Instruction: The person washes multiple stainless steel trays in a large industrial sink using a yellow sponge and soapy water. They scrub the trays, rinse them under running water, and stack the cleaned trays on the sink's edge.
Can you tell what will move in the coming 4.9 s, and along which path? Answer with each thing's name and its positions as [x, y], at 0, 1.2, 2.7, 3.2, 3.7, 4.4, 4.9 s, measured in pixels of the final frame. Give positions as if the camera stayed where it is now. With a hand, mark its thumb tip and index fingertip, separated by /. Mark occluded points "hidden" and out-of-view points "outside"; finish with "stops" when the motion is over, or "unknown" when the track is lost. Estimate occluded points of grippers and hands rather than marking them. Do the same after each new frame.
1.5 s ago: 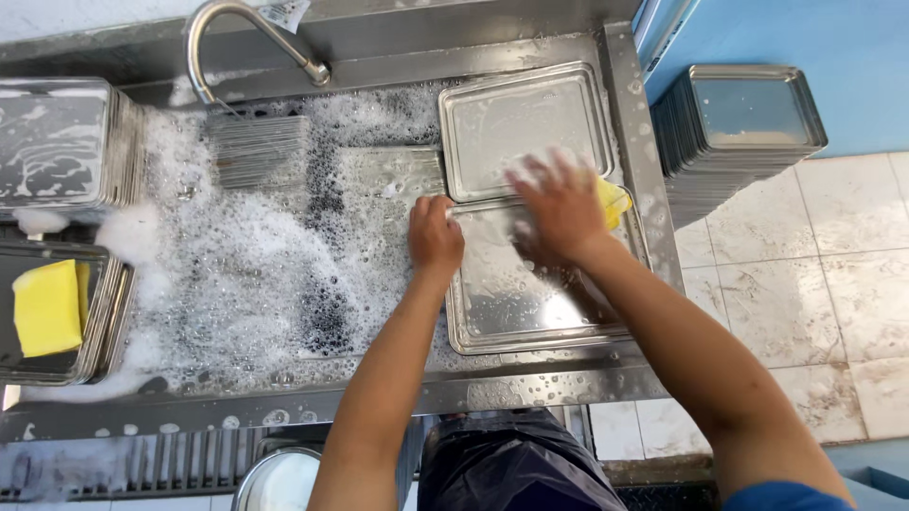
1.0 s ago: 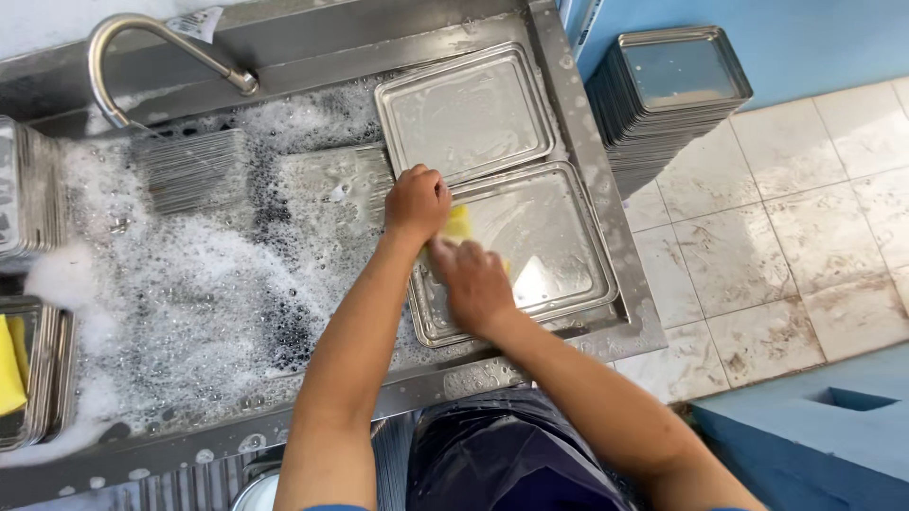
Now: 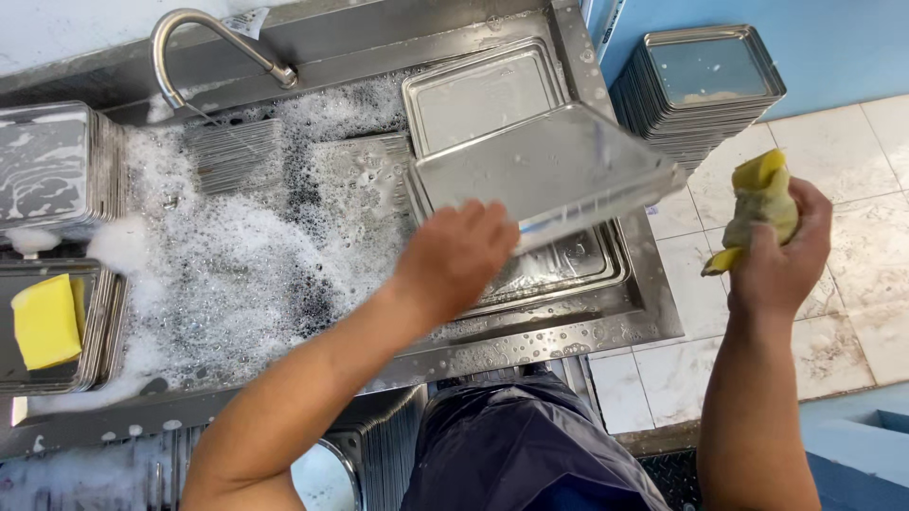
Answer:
yellow sponge: [757, 210] [500, 167] [624, 200] [588, 253] [612, 282] [623, 159] [495, 229]
stainless steel tray: [547, 177] [523, 242] [492, 97] stops
stainless steel tray: hidden hidden [513, 223] [525, 199] [533, 218] [557, 225] [563, 270]
left hand: [491, 251]/[498, 241] [457, 181]/[453, 195] [443, 188]/[443, 177] [510, 262]/[499, 226] [537, 291]/[558, 271] [529, 249]/[476, 192] [504, 237]/[477, 199]
right hand: [747, 219]/[768, 186] [478, 199]/[465, 173] [620, 232]/[637, 192] [581, 270]/[595, 257] [614, 274]/[630, 271] [618, 177]/[618, 138] [502, 236]/[492, 224]

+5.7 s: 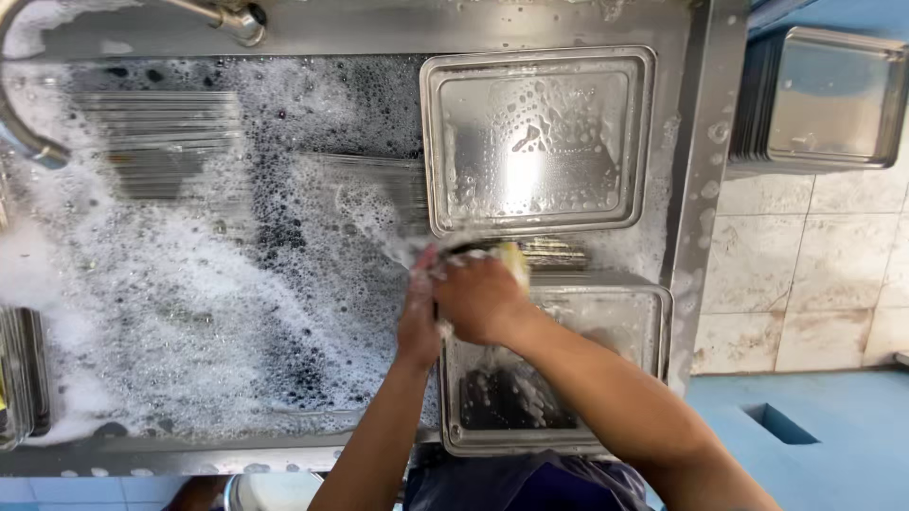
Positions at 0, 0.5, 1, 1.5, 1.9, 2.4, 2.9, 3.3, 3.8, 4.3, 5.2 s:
yellow sponge: [508, 265] [482, 362] [478, 355] [510, 319] [468, 340] [758, 386] [662, 320] [670, 291] [618, 368] [473, 310] [872, 448]
stainless steel tray: [554, 365] [592, 384] [556, 382] [557, 299] [524, 290] [583, 350] [603, 402] [571, 373] [851, 236] [623, 164] [623, 164]
stainless steel tray: hidden hidden hidden hidden hidden hidden hidden hidden [564, 369] [553, 297] [614, 308]
left hand: [414, 275]/[438, 250] [469, 389]/[466, 336] [481, 386]/[479, 317] [486, 236]/[479, 185] [496, 212]/[499, 181] [601, 247]/[594, 202] [577, 380]/[590, 319] [548, 287]/[502, 267] [604, 264]/[585, 224] [504, 220]/[501, 206] [554, 401]/[558, 376]
right hand: [458, 313]/[451, 289] [461, 451]/[444, 437] [482, 396]/[479, 354] [509, 359]/[523, 303] [470, 373]/[456, 326] [765, 402]/[785, 362] [615, 362]/[637, 323] [626, 339]/[638, 293] [602, 417]/[609, 379] [495, 356]/[478, 326] [888, 464]/outside

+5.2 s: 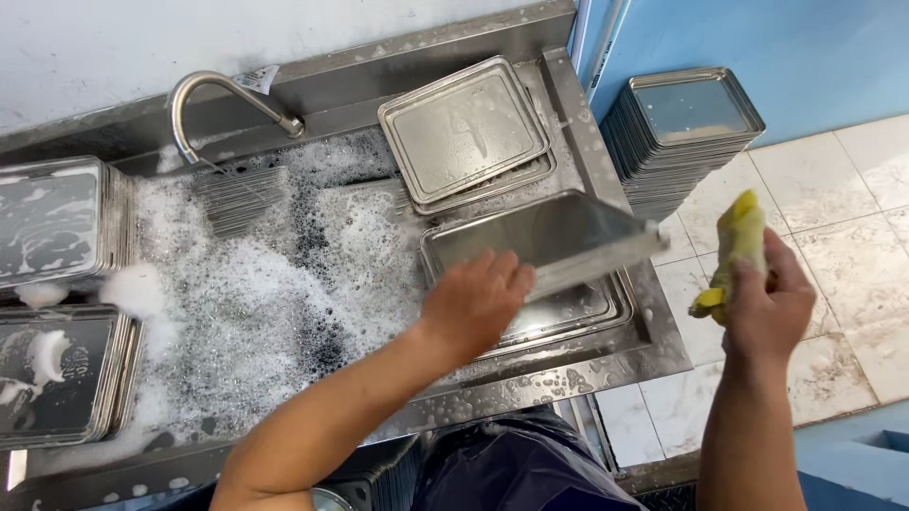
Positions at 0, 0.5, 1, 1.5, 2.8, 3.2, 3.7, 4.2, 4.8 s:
yellow sponge: [736, 255] [605, 247] [571, 276] [583, 260] [570, 273] [570, 188] [534, 315] stops
stainless steel tray: [547, 244] [545, 310] [603, 196] [480, 133] [480, 133] [480, 133] [480, 133] hidden hidden
stainless steel tray: [537, 309] [537, 309] [537, 309] [543, 300] [535, 248] [539, 254] [561, 125] [499, 121] [521, 148]
left hand: [512, 291]/[513, 279] [495, 259]/[469, 262] [532, 221]/[492, 211] [476, 258]/[470, 241] [510, 265]/[487, 226] [473, 219]/[448, 228] [493, 179]/[478, 162] [452, 171]/[420, 151] [472, 223]/[445, 190]
right hand: [740, 255]/[755, 220] [592, 273]/[583, 249] [587, 319]/[566, 292] [578, 290]/[572, 254] [571, 299]/[562, 267] [546, 205]/[542, 197] [616, 218]/[614, 198] [583, 130]/[583, 110] [571, 265]/[565, 229]

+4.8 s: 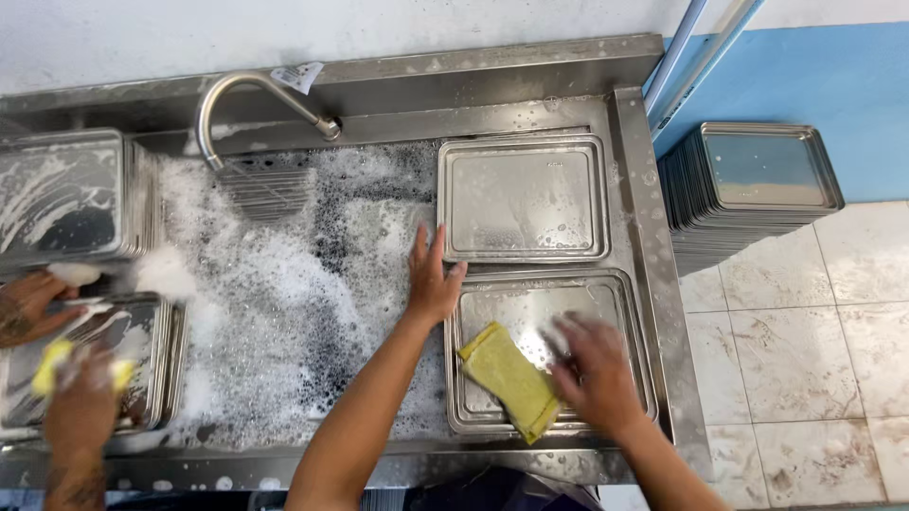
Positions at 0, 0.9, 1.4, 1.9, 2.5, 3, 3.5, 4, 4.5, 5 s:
yellow sponge: [508, 379] outside outside [515, 407] [541, 366] [552, 368] [742, 373] [692, 332] [623, 394] [551, 307]
stainless steel tray: [547, 352] [547, 352] [547, 352] [547, 352] [598, 361] [593, 355] [618, 406] [593, 386] [713, 237] [571, 224]
stainless steel tray: hidden hidden hidden hidden hidden hidden hidden hidden [586, 394] [577, 358]
left hand: [463, 266]/[439, 224] outside outside [495, 431]/[470, 381] [517, 308]/[497, 272] [522, 273]/[518, 258] [568, 471]/[585, 430] [557, 311]/[528, 285] [562, 287]/[539, 266] [504, 297]/[493, 277]
right hand: [556, 363]/[558, 320] outside outside [536, 458]/[518, 415] [547, 406]/[526, 368] [555, 417]/[553, 385] [754, 391]/[780, 364] [668, 355]/[663, 313] [630, 452]/[621, 411] [544, 352]/[530, 322]

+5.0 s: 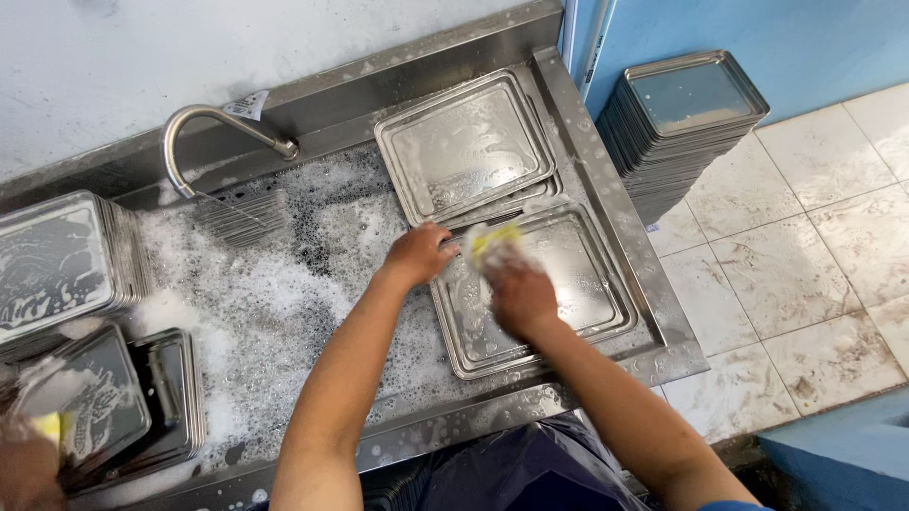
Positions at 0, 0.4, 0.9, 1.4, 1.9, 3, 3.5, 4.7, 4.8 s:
yellow sponge: [497, 247] [542, 222] [697, 285] [495, 329] [498, 330] [468, 304] [473, 306] [706, 226] [704, 248]
stainless steel tray: [533, 290] [534, 280] [554, 217] [484, 319] [533, 259] [470, 144] stops
stainless steel tray: hidden hidden [548, 267] [548, 267] [548, 267] [548, 267] [515, 264] [496, 275] [527, 290]
left hand: [455, 248]/[444, 237] [474, 237]/[465, 220] [460, 204]/[463, 194] [489, 271]/[469, 244] [477, 195]/[480, 207] [509, 230]/[497, 193] [475, 238]/[475, 221] [470, 292]/[477, 276] [501, 356]/[518, 311]
right hand: [499, 285]/[482, 265] [537, 256]/[527, 228] [704, 276]/[700, 255] [513, 372]/[486, 345] [506, 360]/[491, 356] [466, 346]/[453, 314] [484, 336]/[472, 315] [723, 235]/[706, 193] [715, 254]/[714, 222]

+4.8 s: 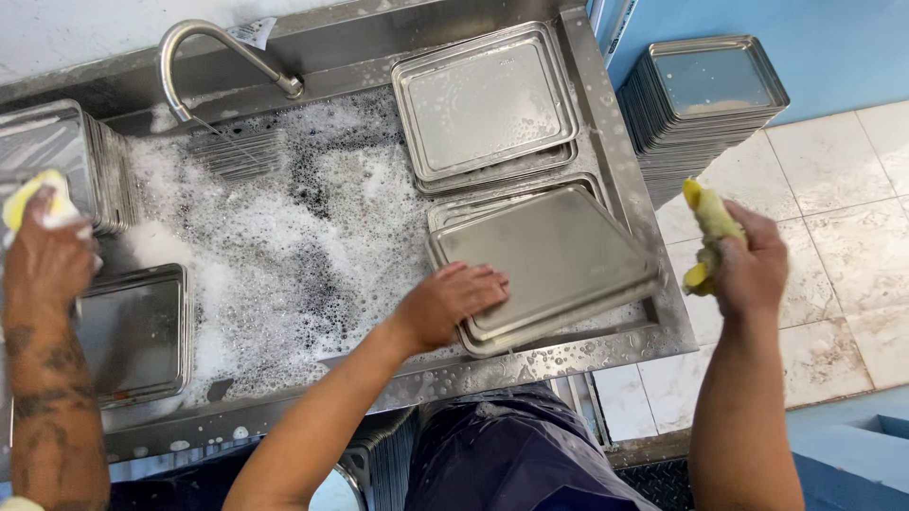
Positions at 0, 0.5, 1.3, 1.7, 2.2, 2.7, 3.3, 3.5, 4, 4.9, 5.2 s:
yellow sponge: [710, 231] [585, 235] [558, 262] [591, 240] [601, 272] [625, 231] [459, 286] [511, 326] [554, 239] [575, 264] [593, 211]
stainless steel tray: [547, 263] [571, 267] [537, 98] [489, 84] [489, 84] [489, 84] [489, 84] [489, 84] hidden hidden hidden
stainless steel tray: [538, 277] [538, 277] [538, 277] [545, 277] [529, 259] [530, 244] [540, 257] [542, 227] [484, 96] stops
stainless steel tray: hidden hidden hidden hidden hidden hidden hidden hidden [533, 267] [536, 254] [537, 247]
left hand: [494, 329]/[515, 284] [516, 255]/[490, 210] [467, 173]/[465, 166] [466, 229]/[459, 204] [480, 203]/[473, 185] [534, 327]/[548, 282] [477, 212]/[467, 229] [489, 227]/[470, 221] [465, 205]/[454, 173] [474, 237]/[444, 200] [470, 249]/[434, 228]
right hand: [721, 238]/[723, 206] [588, 277]/[570, 240] [559, 299]/[547, 272] [582, 270]/[571, 244] [597, 294]/[590, 276] [633, 258]/[637, 221] [486, 317]/[461, 301] [538, 361]/[514, 348] [546, 271]/[541, 242] [564, 289]/[557, 282] [591, 216]/[611, 177]

